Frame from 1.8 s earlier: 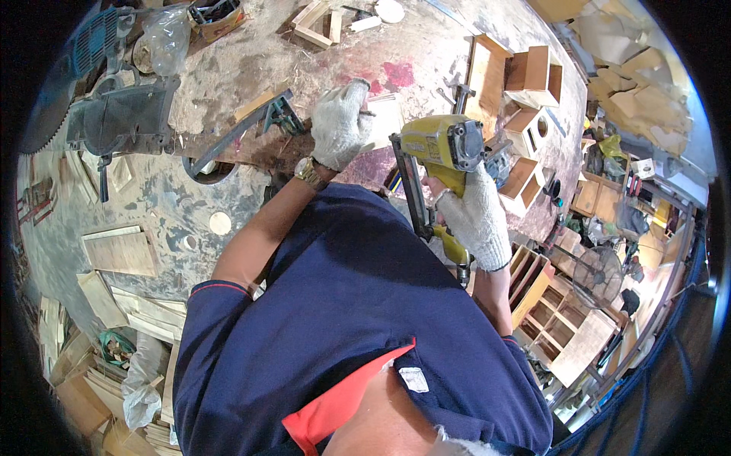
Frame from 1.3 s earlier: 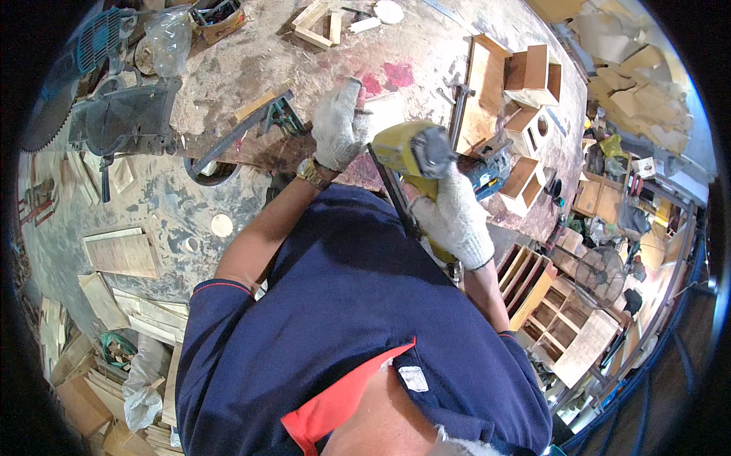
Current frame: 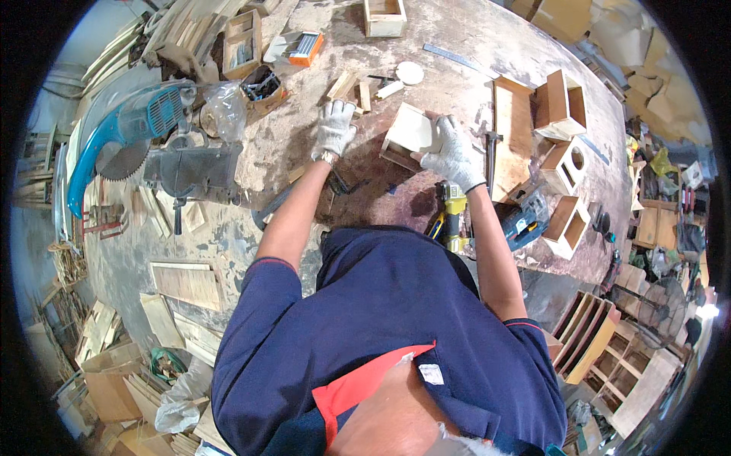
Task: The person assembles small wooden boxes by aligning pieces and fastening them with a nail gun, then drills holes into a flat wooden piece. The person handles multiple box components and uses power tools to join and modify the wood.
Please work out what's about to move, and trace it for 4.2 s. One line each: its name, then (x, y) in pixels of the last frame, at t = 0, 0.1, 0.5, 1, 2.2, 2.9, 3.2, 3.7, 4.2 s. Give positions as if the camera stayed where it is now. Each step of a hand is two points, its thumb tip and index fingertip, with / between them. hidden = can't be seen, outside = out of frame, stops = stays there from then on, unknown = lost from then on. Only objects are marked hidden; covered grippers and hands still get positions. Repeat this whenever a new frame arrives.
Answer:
yellow pneumatic nail gun: (453, 211) (453, 211) (453, 211) (453, 211) (453, 211) (453, 211) (462, 205) (473, 208) (454, 173)
small open plywood box: (409, 138) (410, 138) (403, 136) (368, 164) (363, 163) (359, 168) (361, 171) (364, 169) (360, 178)
short wooden strip: (348, 108) (350, 107) (330, 112) (387, 159) (402, 165) (399, 182) (400, 185) stops
left hand: (352, 126)/(350, 108) (350, 120)/(352, 105) (344, 112)/(332, 109) (390, 165)/(380, 158) (395, 171)/(388, 163) (389, 194)/(385, 178) (398, 191)/(385, 180) (399, 197)/(389, 184) (390, 212)/(386, 193)
right hand: (412, 155)/(426, 114) (417, 160)/(430, 118) (415, 142)/(445, 119) (403, 189)/(404, 189) (403, 167)/(409, 166) (403, 171)/(405, 173) (456, 198)/(458, 201) (461, 212)/(484, 199) (454, 163)/(454, 166)

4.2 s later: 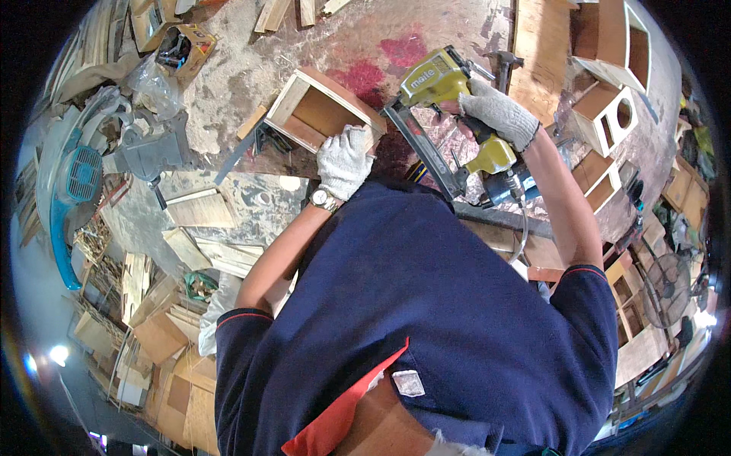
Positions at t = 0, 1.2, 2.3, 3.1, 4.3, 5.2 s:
yellow pneumatic nail gun: (443, 114) (439, 113) (457, 156) (437, 152) (429, 151) (471, 153)
small open plywood box: (324, 114) (322, 116) (371, 118) (368, 120) (370, 119) (376, 102)
short wooden strip: (369, 137) (367, 143) (351, 153) (347, 153) (351, 153) (366, 146)
short pale wooden strip: (336, 5) hidden (399, 85) (399, 87) (399, 86) (383, 72)
left hand: (366, 149)/(357, 129) (369, 150)/(353, 134) (381, 95)/(405, 62) (388, 76)/(396, 70) (385, 94)/(410, 64) (355, 85)/(361, 59)
right hand: (441, 103)/(445, 101) (444, 103)/(441, 112) (487, 160)/(476, 159) (468, 148)/(460, 141) (461, 148)/(449, 135) (490, 169)/(485, 163)

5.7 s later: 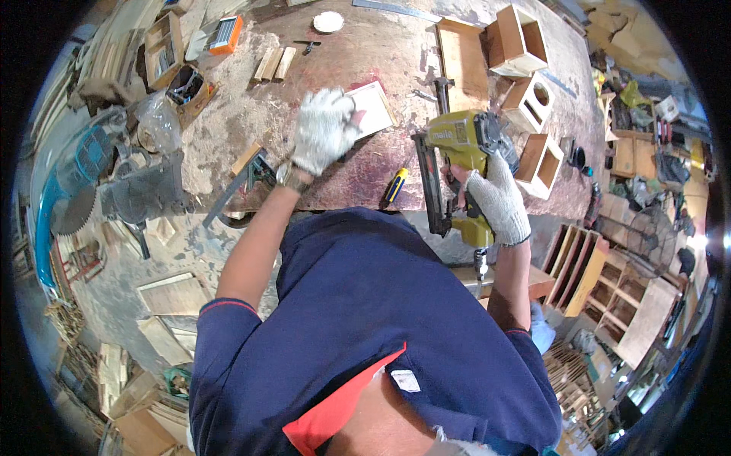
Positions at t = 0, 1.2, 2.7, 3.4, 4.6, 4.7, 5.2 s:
yellow pneumatic nail gun: (459, 168) (424, 139) (366, 165) stops
small open plywood box: (361, 114) (361, 119) (374, 138) (547, 169) (552, 165) stops
short wooden strip: (284, 63) (284, 63) (284, 63) (284, 63) (272, 71) (278, 91) (274, 128)
left hand: (363, 118)/(347, 109) (366, 87)/(352, 88) (311, 144)/(306, 121) (321, 137)/(323, 131) (281, 92)/(274, 83) (279, 99)/(266, 92) (285, 129)/(276, 133)
right hand: (454, 167)/(459, 150) (408, 153)/(412, 122) (411, 148)/(413, 127) (543, 187)/(538, 192) (298, 9)/outside (322, 7)/outside (504, 53)/(512, 56)

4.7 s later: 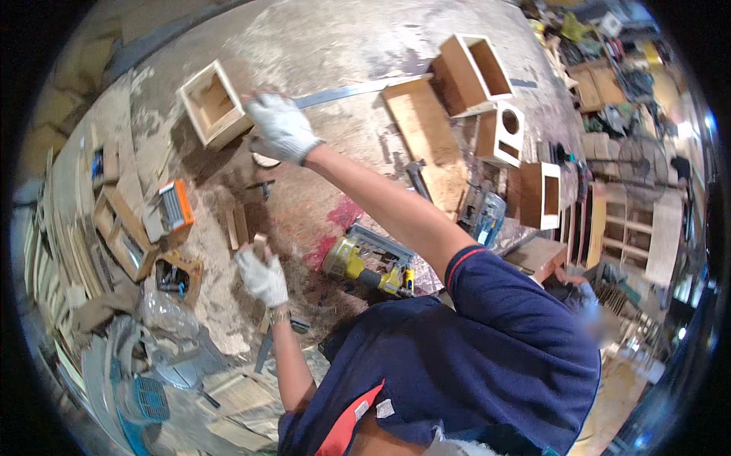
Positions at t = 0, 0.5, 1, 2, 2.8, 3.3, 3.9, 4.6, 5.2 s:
small open plywood box: (473, 72) (471, 74) (382, 237) (339, 261) (317, 245) (321, 248) (326, 250) (322, 245) (317, 244)
short wooden strip: (259, 245) (275, 279) (287, 289) (315, 313) (343, 235) (346, 240) (351, 251) (347, 245) (347, 246)
left hand: (264, 248)/(248, 246) (285, 273)/(277, 273) (333, 246)/(344, 240) (318, 304)/(315, 302) (348, 233)/(326, 213) (353, 235)/(325, 217) (352, 247)/(335, 229) (351, 240)/(330, 230) (356, 241)/(331, 228)
right hand: (253, 136)/(248, 96) (461, 94)/(469, 91) (412, 274)/(411, 248) (399, 256)/(399, 241) (398, 279)/(399, 266) (394, 281)/(396, 269) (395, 280)/(398, 271) (404, 285)/(406, 274) (411, 279)/(411, 269)

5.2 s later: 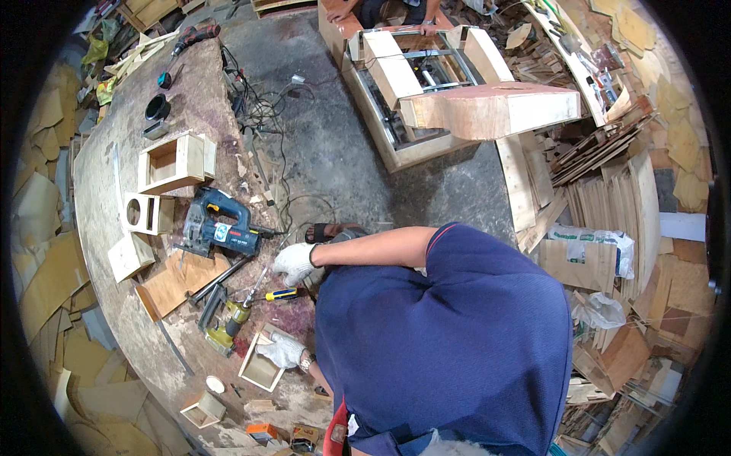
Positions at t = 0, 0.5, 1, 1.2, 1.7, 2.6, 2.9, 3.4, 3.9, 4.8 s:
small open plywood box: (267, 359) (269, 356) (269, 357) (268, 356) (263, 345) stops
left hand: (264, 328)/(258, 344) (264, 329)/(254, 346) (265, 328)/(257, 342) (271, 328)/(259, 339) (283, 327)/(270, 334) (272, 324)/(263, 331) (271, 325)/(262, 331) (270, 326)/(262, 332) (271, 325)/(264, 330) (276, 327)/(270, 329)
right hand: (288, 283)/(283, 275) (290, 282)/(286, 273) (289, 284)/(285, 274) (289, 285)/(285, 275) (287, 313)/(279, 305) (281, 335)/(275, 337) stops

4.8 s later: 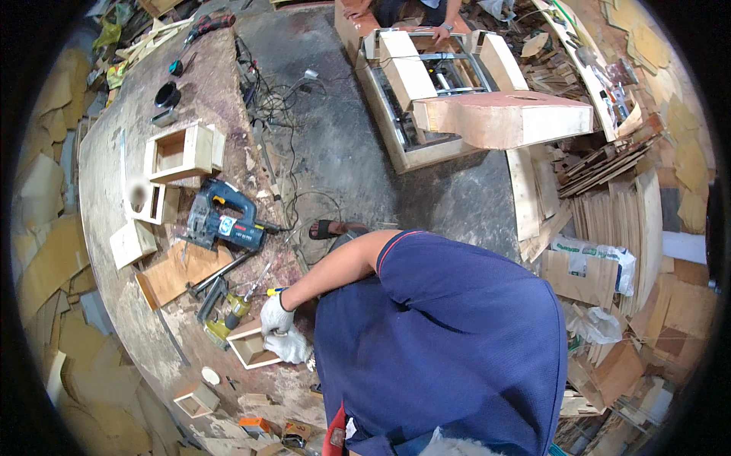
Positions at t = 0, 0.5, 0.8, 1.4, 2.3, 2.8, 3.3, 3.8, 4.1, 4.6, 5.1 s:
yellow pneumatic nail gun: (223, 313) (223, 313) (223, 313) (227, 313) (229, 305) (273, 328) (273, 324) (274, 323) (275, 323) (245, 301) (247, 286)
small open plywood box: (257, 343) (263, 338) (266, 332) (266, 329) (268, 337) (270, 341) (271, 340) (270, 340) (270, 340) (274, 370) (301, 331)
short wooden strip: hidden (284, 319) (287, 312) (288, 310) (290, 321) (292, 327) (294, 325) (293, 325) (293, 325) (284, 332) (275, 339)
left hand: (275, 322)/(269, 324) (294, 313)/(285, 321) (296, 307)/(285, 318) (298, 306)/(285, 315) (294, 320)/(287, 327) (294, 327)/(287, 332) (298, 321)/(289, 333) (295, 330)/(288, 331) (295, 328)/(288, 331) (264, 372)/(262, 365) (275, 352)/(275, 343)
right hand: (278, 334)/(273, 333) (292, 313)/(274, 318) (283, 302)/(279, 298) (251, 303)/(248, 291) (236, 307)/(226, 303) (278, 326)/(262, 330) (279, 323)/(263, 326) (280, 322)/(264, 324) (280, 324)/(267, 323) (255, 304)/(238, 303) (259, 292)/(245, 286)

